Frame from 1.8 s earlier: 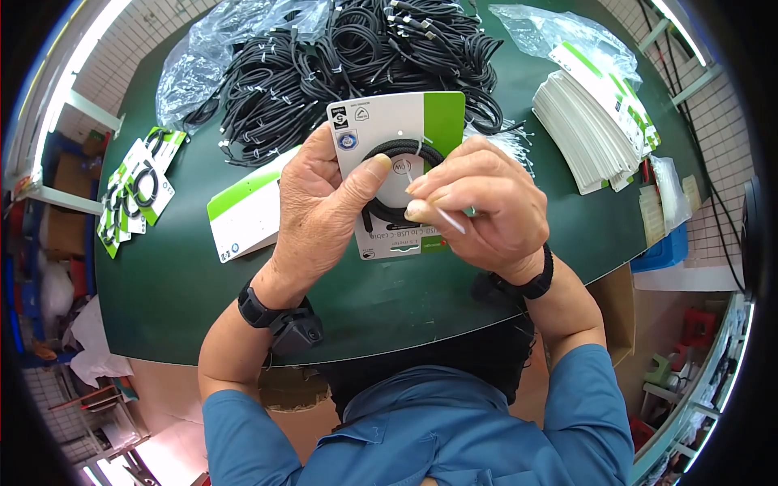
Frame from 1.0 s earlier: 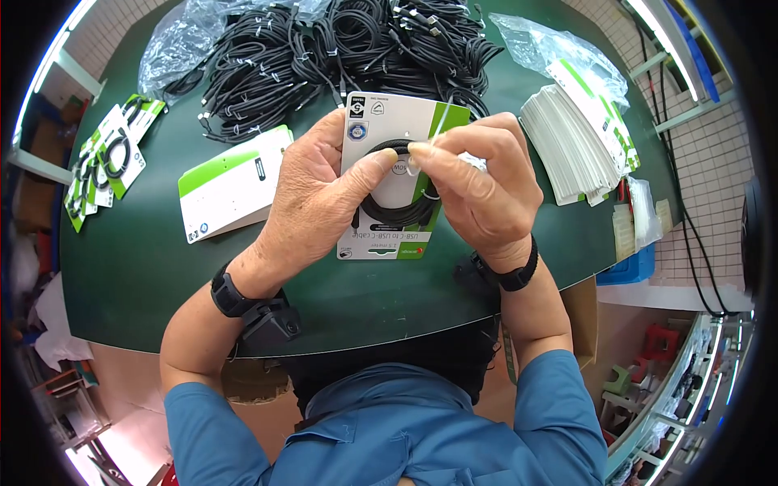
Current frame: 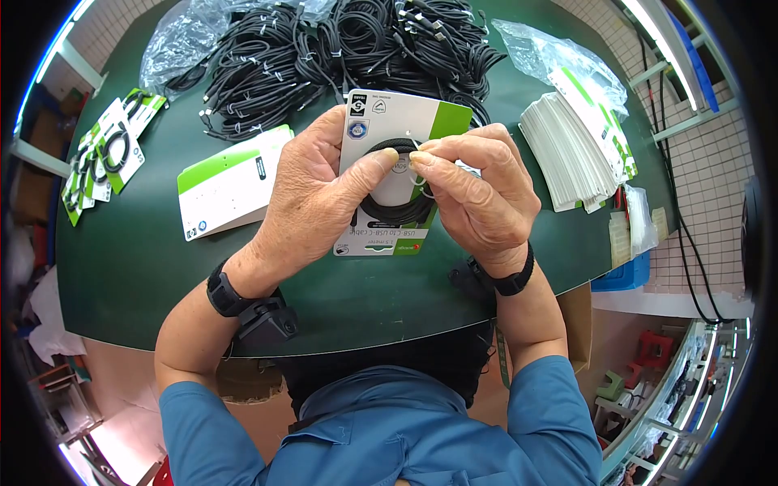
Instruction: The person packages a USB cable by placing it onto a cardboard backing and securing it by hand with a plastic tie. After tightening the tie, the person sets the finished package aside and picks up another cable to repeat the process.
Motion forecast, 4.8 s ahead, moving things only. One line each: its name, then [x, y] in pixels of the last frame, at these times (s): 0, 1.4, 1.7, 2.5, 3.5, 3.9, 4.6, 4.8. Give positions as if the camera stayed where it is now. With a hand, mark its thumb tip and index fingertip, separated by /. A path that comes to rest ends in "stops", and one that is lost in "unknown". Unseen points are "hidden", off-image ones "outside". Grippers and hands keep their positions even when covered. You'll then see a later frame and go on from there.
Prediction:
green and white backing card: hidden [400, 183] [422, 193] [445, 212] [367, 172] [402, 151] [405, 142] [408, 146]
coiled black USB cable: hidden [397, 193] [408, 200] [415, 216] [359, 163] [398, 135] stops
white plastic zip tie: [417, 149] [415, 165] [426, 176] [429, 191] [361, 121] [398, 96] stops
right hand: [415, 168]/[415, 159] [426, 164]/[420, 141] [472, 112]/[462, 98] [440, 149]/[432, 149] [393, 148]/[375, 134] [423, 122]/[401, 116] [423, 122]/[408, 116] [423, 120]/[405, 122]

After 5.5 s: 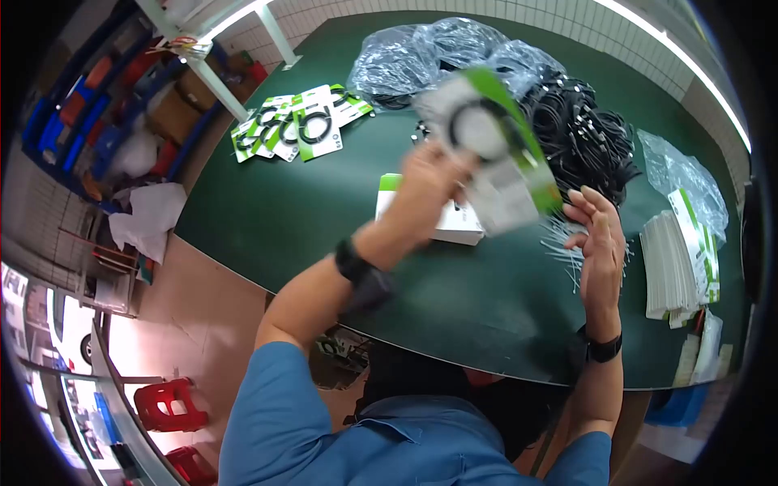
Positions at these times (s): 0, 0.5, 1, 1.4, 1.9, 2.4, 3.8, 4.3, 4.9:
green and white backing card: [489, 152] [317, 84] stops
coiled black USB cable: hidden hidden hidden [497, 111] [578, 107] [618, 134] [622, 154] [603, 158] [579, 164]
left hand: [466, 150]/[470, 156] [486, 168]/[490, 159] [503, 136]/[508, 134] [498, 130]/[500, 123] [580, 127]/[567, 109] [621, 143]/[608, 135] [624, 172]/[611, 165] [633, 198]/[622, 192] [589, 172]/[568, 155]
right hand: [602, 211]/[582, 191] [596, 206]/[573, 198] [606, 205]/[582, 201] [595, 208]/[570, 206] [538, 256]/[520, 215] [523, 254]/[503, 227] [534, 270]/[513, 214] [516, 275]/[508, 217] [570, 221]/[568, 201]

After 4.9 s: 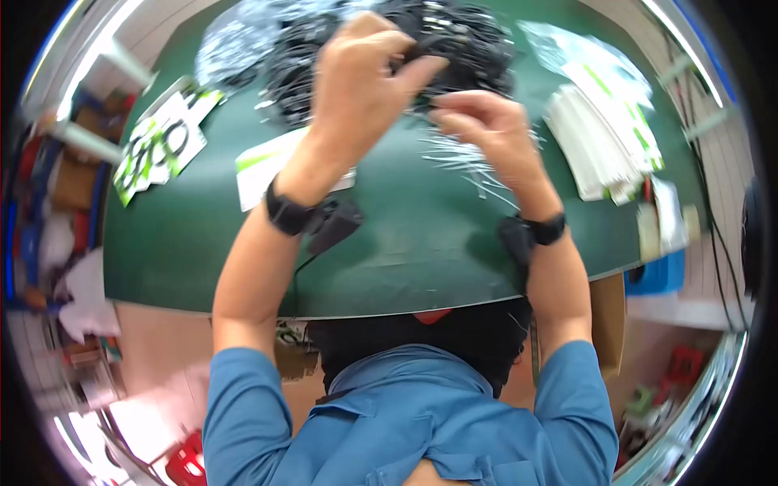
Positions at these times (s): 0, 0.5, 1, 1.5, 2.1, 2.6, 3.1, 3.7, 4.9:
coiled black USB cable: [419, 58] [412, 97] [441, 98] [429, 94] [429, 76] [439, 86] [433, 82] [451, 86] [427, 167]
left hand: [436, 63]/[402, 54] [414, 87]/[384, 98] [431, 102]/[423, 92] [423, 97]/[416, 89] [419, 87]/[415, 83] [425, 93]/[423, 91] [419, 112]/[444, 72] [451, 128]/[466, 113] [421, 166]/[435, 153]
right hand: [441, 124]/[433, 104] [441, 120]/[438, 124] [445, 120]/[440, 123] [462, 102]/[451, 106] [465, 100]/[442, 89] [471, 99]/[452, 87] [443, 119]/[431, 108] [499, 85]/[460, 87] [437, 158]/[449, 186]

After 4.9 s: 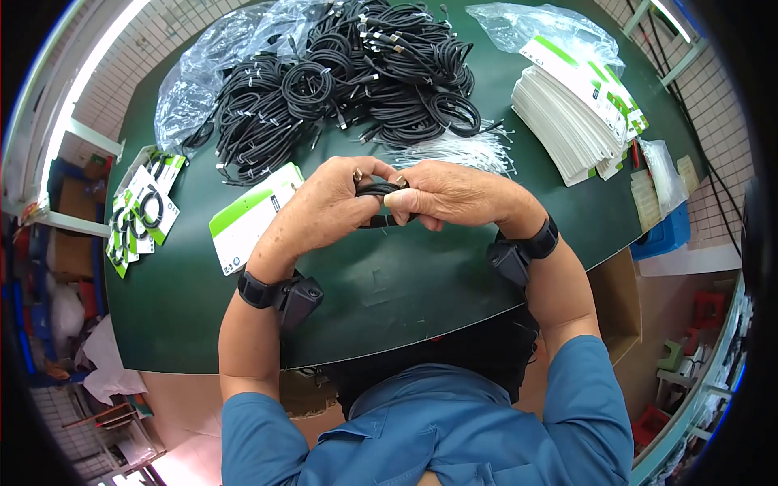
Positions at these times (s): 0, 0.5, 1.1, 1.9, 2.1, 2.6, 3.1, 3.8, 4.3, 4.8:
coiled black USB cable: [383, 203] [378, 183] [387, 192] [400, 119] [387, 145] [380, 143] [384, 146] [420, 181] [399, 196] [368, 197]
left hand: [377, 203]/[391, 183] [380, 178]/[384, 155] [373, 186]/[384, 168] [408, 192]/[413, 108] [423, 195]/[418, 118] [412, 185]/[411, 127] [398, 175]/[397, 158] [406, 203]/[428, 188] [392, 229]/[408, 215] [354, 238]/[360, 224]
right hand: [387, 196]/[410, 218] [392, 175]/[411, 203] [392, 184]/[414, 209] [415, 110]/[409, 148] [395, 127]/[390, 163] [396, 146]/[399, 112] [404, 135]/[386, 119] [411, 210]/[404, 190] [410, 231]/[403, 205] [392, 222]/[388, 210]

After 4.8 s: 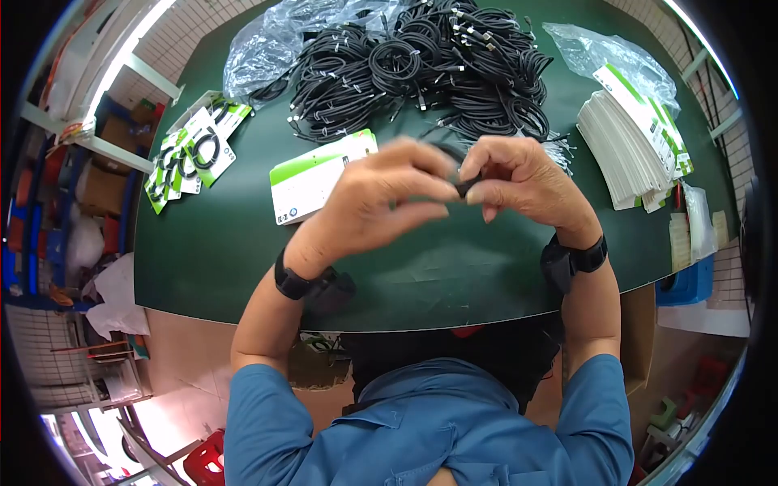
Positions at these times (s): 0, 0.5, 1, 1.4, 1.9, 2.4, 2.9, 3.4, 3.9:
coiled black USB cable: [452, 170] [441, 150] [434, 155] [432, 162] [434, 163] [471, 104] [496, 93] [555, 82] [542, 97]
green and white backing card: [323, 177] [323, 177] [323, 177] [341, 173] [341, 171] [396, 142] [469, 158] [493, 142] [467, 149]
left hand: [433, 205]/[446, 190] [352, 149]/[345, 141] [362, 193]/[347, 150] [334, 206]/[340, 140] [336, 201]/[341, 140] [379, 152]/[375, 143] [455, 156]/[447, 150] [485, 167]/[487, 150] [461, 135]/[486, 173]
right hand: [470, 198]/[469, 186] [448, 191]/[447, 177] [447, 189]/[447, 176] [440, 191]/[444, 174] [440, 195]/[443, 178] [473, 145]/[474, 133] [491, 130]/[498, 117] [518, 109]/[543, 105] [503, 135]/[528, 130]

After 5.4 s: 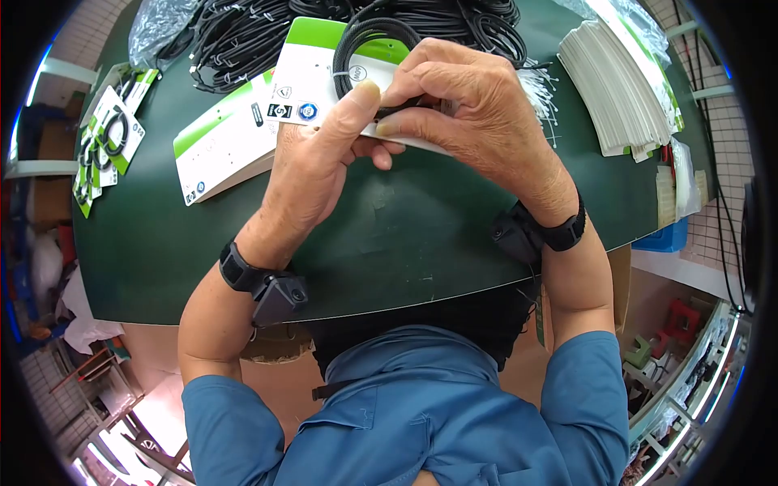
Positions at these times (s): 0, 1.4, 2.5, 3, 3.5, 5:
coiled black USB cable: [379, 67] [365, 80] [291, 44] [289, 48] [318, 72] hidden
green and white backing card: [362, 85] [358, 101] [311, 56] [315, 61] [330, 73] [429, 209]
white plastic zip tie: hidden hidden hidden [437, 93] [475, 22] [485, 19]
left hand: [368, 92]/[388, 90] [358, 87]/[360, 87] [287, 54]/[274, 45] [292, 58]/[268, 43] [311, 77]/[277, 49] [396, 200]/[441, 172]
right hand: [390, 126]/[387, 100] [384, 125]/[377, 100] [447, 87]/[454, 82] [455, 93]/[456, 89] [481, 33]/[488, 36] [461, 58]/[444, 41]

